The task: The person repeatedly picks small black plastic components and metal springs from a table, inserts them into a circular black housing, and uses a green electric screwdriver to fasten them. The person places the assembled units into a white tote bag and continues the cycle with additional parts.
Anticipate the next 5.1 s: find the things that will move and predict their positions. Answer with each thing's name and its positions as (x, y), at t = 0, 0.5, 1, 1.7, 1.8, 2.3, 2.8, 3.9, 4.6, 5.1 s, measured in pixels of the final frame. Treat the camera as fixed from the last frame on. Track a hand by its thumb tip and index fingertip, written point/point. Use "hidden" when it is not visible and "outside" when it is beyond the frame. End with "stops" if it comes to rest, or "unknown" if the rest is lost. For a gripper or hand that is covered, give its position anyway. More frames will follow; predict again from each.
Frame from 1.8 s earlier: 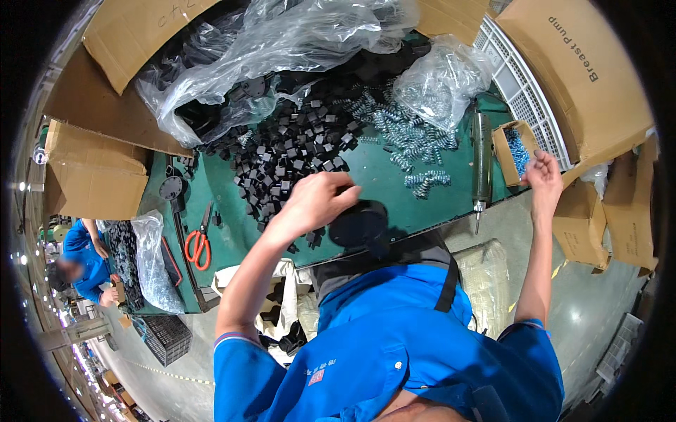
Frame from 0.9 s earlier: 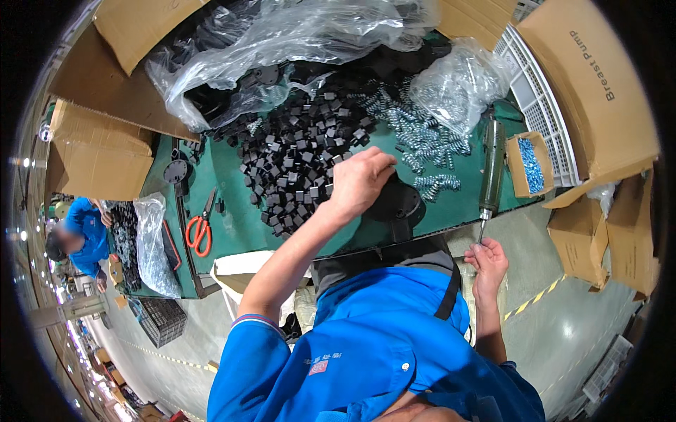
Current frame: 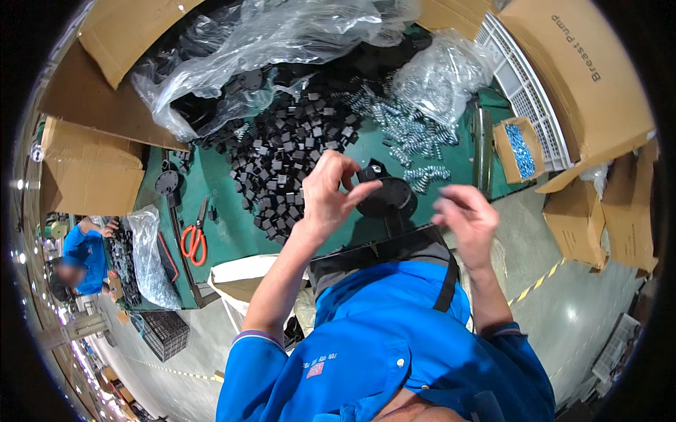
green electric screwdriver: (483, 150) (483, 150) (483, 150) (483, 150) (483, 150) (483, 150) (483, 150) (492, 159) (489, 163) (471, 182)
circular black housing: (384, 197) (384, 197) (386, 200) (392, 234) (390, 242) (389, 222) (386, 223) (376, 216) stops
small black plastic cap: (344, 169) (405, 165) (378, 166) (388, 201) (390, 207) (399, 206) (404, 210) (415, 215) stops
small blue screw: (475, 231) (475, 231) (475, 231) (475, 231) (475, 231) (475, 231) (475, 231) (414, 209) (410, 210) hidden
left hand: (375, 182)/(352, 170) (372, 192)/(350, 165) (382, 191)/(367, 170) (385, 213)/(395, 201) (385, 214)/(397, 205) (397, 218)/(397, 190) (399, 224)/(398, 200) (404, 222)/(403, 204) stops
right hand: (442, 206)/(443, 191) (401, 174)/(407, 165) (380, 169)/(386, 159) (400, 211)/(402, 195) (402, 215)/(405, 199) (414, 216)/(409, 203) (426, 210)/(422, 199) (452, 168)/(464, 130) (444, 172)/(462, 133) (424, 190)/(441, 157)

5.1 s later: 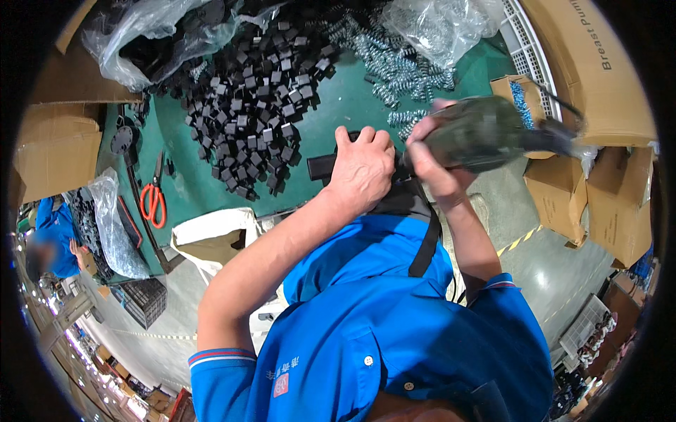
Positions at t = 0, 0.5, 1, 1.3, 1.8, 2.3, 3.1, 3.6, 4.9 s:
green electric screwdriver: (473, 135) (509, 143) (513, 148) (531, 131) (502, 138) (526, 130) (510, 118) (508, 127) (530, 133)
left hand: (384, 172)/(383, 153) (384, 172)/(385, 146) (385, 170)/(389, 140) (383, 171)/(387, 146) stops
right hand: (414, 137)/(437, 100) (461, 147)/(476, 98) (471, 150)/(487, 102) (486, 132)/(502, 87) (459, 140)/(473, 101) (489, 124)/(504, 93) (482, 110)/(492, 82) (483, 117)/(494, 91) (490, 122)/(509, 89)

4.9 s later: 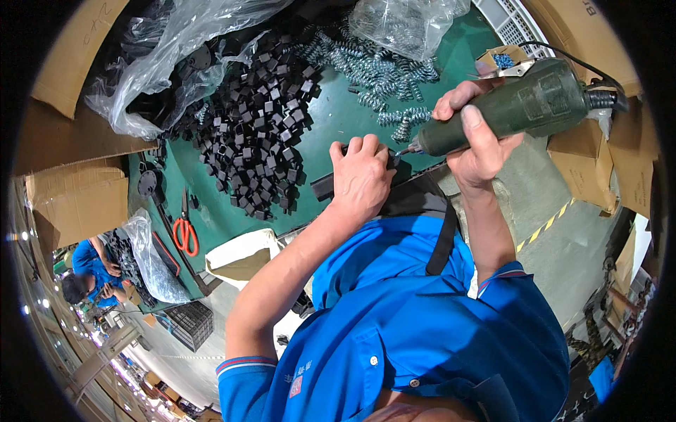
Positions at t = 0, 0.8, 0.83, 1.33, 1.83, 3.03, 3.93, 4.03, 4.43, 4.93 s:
green electric screwdriver: (507, 108) (482, 104) (480, 106) (467, 117) (469, 65) (472, 90) stops
circular black housing: (354, 175) (356, 175) (356, 175) (357, 177) (342, 189) hidden hidden hidden hidden hidden
metal coil spring: hidden hidden hidden hidden hidden hidden hidden (361, 60) (347, 93) (356, 114)
left hand: (389, 174)/(385, 153) (390, 173)/(386, 156) (390, 173)/(386, 157) (390, 169)/(387, 158) (367, 199)/(363, 164) (216, 55)/(215, 44) (356, 82)/(349, 75) (358, 81)/(354, 74) (354, 95)/(345, 93) (359, 118)/(350, 108)
right hand: (465, 107)/(479, 66) (421, 119)/(441, 67) (419, 121)/(439, 69) (398, 159)/(392, 107) (465, 91)/(480, 67) (539, 171)/(544, 167) (498, 176)/(499, 171) (495, 176)/(498, 169) (454, 139)/(457, 120) (305, 65)/(310, 51)

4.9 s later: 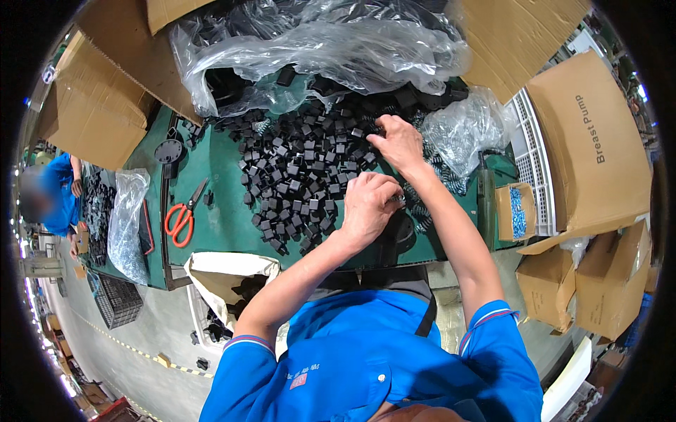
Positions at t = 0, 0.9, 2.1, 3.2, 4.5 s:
circular black housing: (393, 232) (393, 232) (387, 233) (381, 287) (386, 254)
small black plastic cap: (377, 132) (425, 206) (394, 204) (391, 262) (404, 247)
left hand: (400, 201)/(398, 191) (396, 197)/(390, 189) (379, 207)/(385, 208) (388, 275)/(391, 253) (396, 259)/(408, 235)
right hand: (372, 136)/(380, 128) (429, 211)/(423, 195) (399, 204)/(409, 198) (400, 278)/(406, 262) (413, 255)/(411, 243)

